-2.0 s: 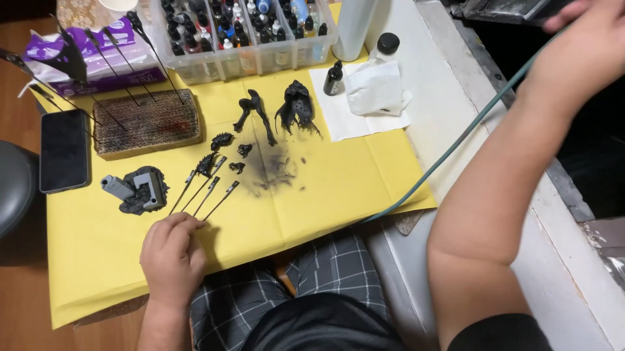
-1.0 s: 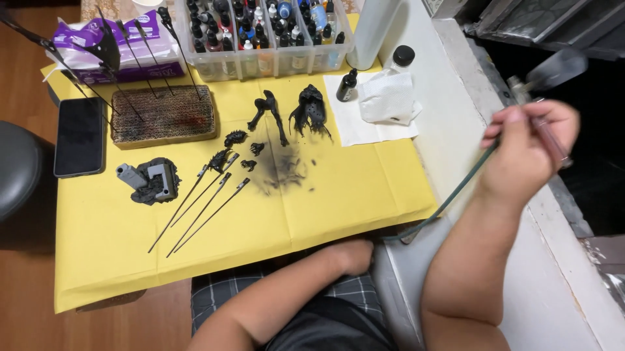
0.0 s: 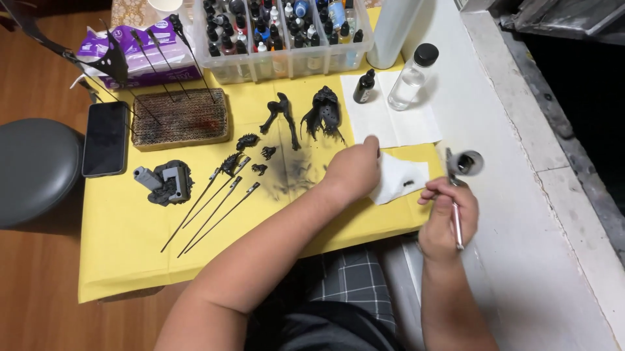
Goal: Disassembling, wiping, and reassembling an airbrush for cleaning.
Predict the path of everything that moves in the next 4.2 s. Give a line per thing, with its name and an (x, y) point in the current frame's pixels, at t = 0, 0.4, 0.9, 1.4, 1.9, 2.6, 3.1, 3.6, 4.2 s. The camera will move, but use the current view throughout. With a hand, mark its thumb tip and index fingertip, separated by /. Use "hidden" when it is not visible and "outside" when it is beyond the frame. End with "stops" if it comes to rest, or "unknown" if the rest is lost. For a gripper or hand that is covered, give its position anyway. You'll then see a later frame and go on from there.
airbrush with red handle, paint cup and green hose: (454, 190) (421, 164) (431, 172) (440, 144) (415, 114) (414, 99) (423, 96) (425, 95) (420, 104)
crumpled white tissue: (398, 177) (382, 178) stops
clear glass bottle: (409, 83) (409, 83) (431, 75) (411, 120) (408, 122) (401, 120) (406, 119) (411, 114) (402, 119)
round black bottle cap: (426, 55) (426, 55) (432, 60) (409, 103) (409, 103) (408, 105) (413, 105) (416, 100) hidden
left hand: (375, 163)/(373, 160) (397, 120)/(392, 103) (436, 89)/(420, 68) (415, 134)/(401, 99) (417, 114)/(417, 90) (424, 118)/(404, 95) (427, 110)/(420, 90) (429, 112)/(417, 88) (362, 127)/(365, 124)
right hand: (448, 195)/(440, 189) (418, 168)/(410, 166) (422, 170)/(413, 164) (415, 142)/(427, 131) (382, 133)/(401, 113) (385, 127)/(398, 118) (388, 127)/(401, 118) (379, 128)/(397, 113) (377, 133)/(406, 116)

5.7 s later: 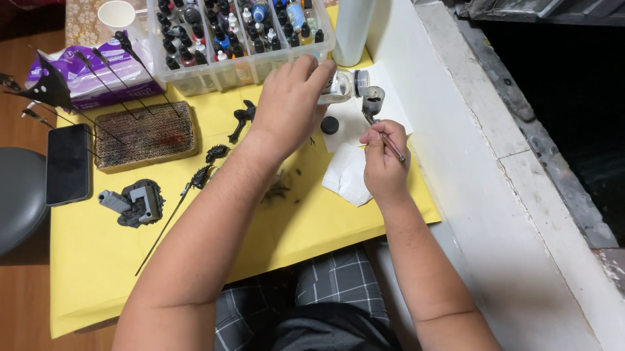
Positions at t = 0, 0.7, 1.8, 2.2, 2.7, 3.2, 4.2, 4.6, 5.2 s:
airbrush with red handle, paint cup and green hose: (379, 129) (374, 130) (374, 130) (386, 118) (418, 99) (438, 102) (423, 128) (392, 158) (385, 166)
crumpled white tissue: (348, 175) (348, 175) (348, 175) (348, 175) (348, 175) (348, 175) (366, 173) (350, 160) (344, 162)
clear glass bottle: (339, 86) (335, 87) (334, 88) (334, 82) (342, 91) (361, 102) (339, 115) stops
left hand: (314, 107)/(328, 70) (310, 104)/(326, 64) (306, 102)/(325, 66) (332, 102)/(330, 65) (364, 109)/(348, 73) (371, 121)/(363, 85) (359, 183)/(357, 177) (363, 152)/(370, 145) (348, 145)/(347, 150)
right hand: (375, 133)/(373, 131) (370, 133)/(368, 132) (370, 133)/(368, 132) (383, 121)/(384, 119) (417, 98)/(425, 85) (434, 100)/(437, 86) (418, 128)/(418, 114) (387, 157)/(387, 143) (378, 165)/(377, 151)

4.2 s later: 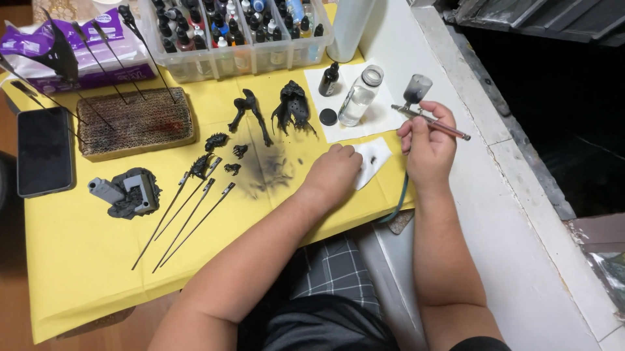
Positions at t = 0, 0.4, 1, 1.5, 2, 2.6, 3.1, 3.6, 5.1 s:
airbrush with red handle, paint cup and green hose: (424, 118) (397, 144) (391, 152) (392, 151) (386, 152) (387, 159) (392, 161) (392, 163) (440, 146)
crumpled white tissue: (370, 160) (362, 146) (361, 146) (359, 147) (362, 144) (354, 153) (358, 148) (360, 149) (366, 149)
left hand: (357, 172)/(355, 167) (366, 141)/(371, 135) (353, 133)/(351, 139) (339, 148)/(349, 137) (347, 143)/(341, 125) (342, 154)/(340, 141) (341, 153)/(341, 140) (341, 153)/(342, 142) (344, 153)/(348, 140)
right hand: (420, 118)/(420, 105) (393, 144)/(393, 131) (384, 151)/(384, 138) (387, 152)/(387, 138) (380, 153)/(379, 140) (382, 159)/(382, 150) (387, 160)/(384, 162) (386, 162)/(384, 165) (436, 144)/(437, 148)

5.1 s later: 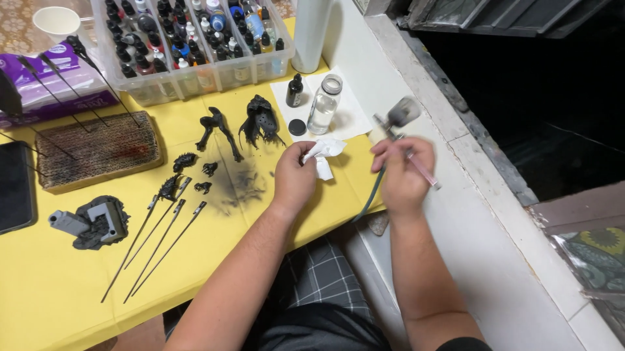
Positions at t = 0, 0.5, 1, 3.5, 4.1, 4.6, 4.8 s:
airbrush with red handle, paint cup and green hose: (400, 144) hidden hidden (515, 75) (525, 76) stops

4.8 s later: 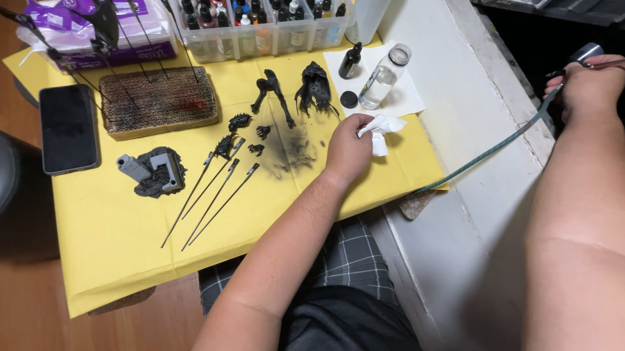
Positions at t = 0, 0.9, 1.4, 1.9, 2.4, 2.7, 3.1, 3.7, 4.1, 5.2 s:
airbrush with red handle, paint cup and green hose: (590, 64) (589, 65) (589, 66) (587, 67) (585, 67) (582, 66) (587, 65) (586, 65) (586, 66) (552, 57)
right hand: (574, 69)/(590, 61) (569, 70)/(586, 61) (573, 71)/(589, 61) (573, 71)/(588, 61) (569, 72)/(583, 62) (568, 71)/(583, 61) (571, 70)/(586, 60) (570, 71)/(587, 60) (572, 70)/(586, 60) (562, 82)/(564, 70)

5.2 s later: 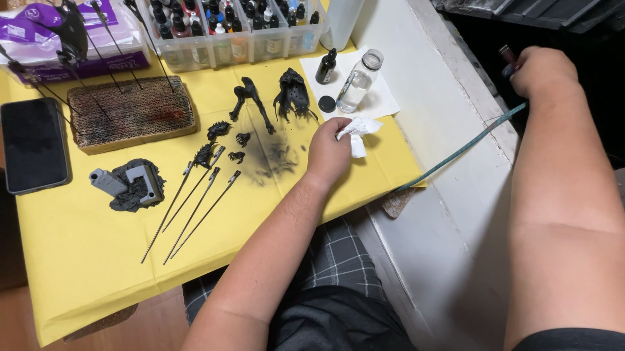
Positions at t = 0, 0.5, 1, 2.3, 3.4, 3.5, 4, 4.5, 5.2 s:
airbrush with red handle, paint cup and green hose: (511, 59) (547, 61) (543, 63) (541, 62) (533, 64) (535, 66) (534, 66) (531, 65) (528, 66)
right hand: (521, 81)/(522, 70) (540, 64)/(544, 63) (530, 70)/(534, 65) (530, 71)/(539, 60) (519, 72)/(529, 64) (519, 73)/(529, 64) (518, 72)/(526, 66) (518, 72)/(527, 65) (522, 72)/(531, 62)

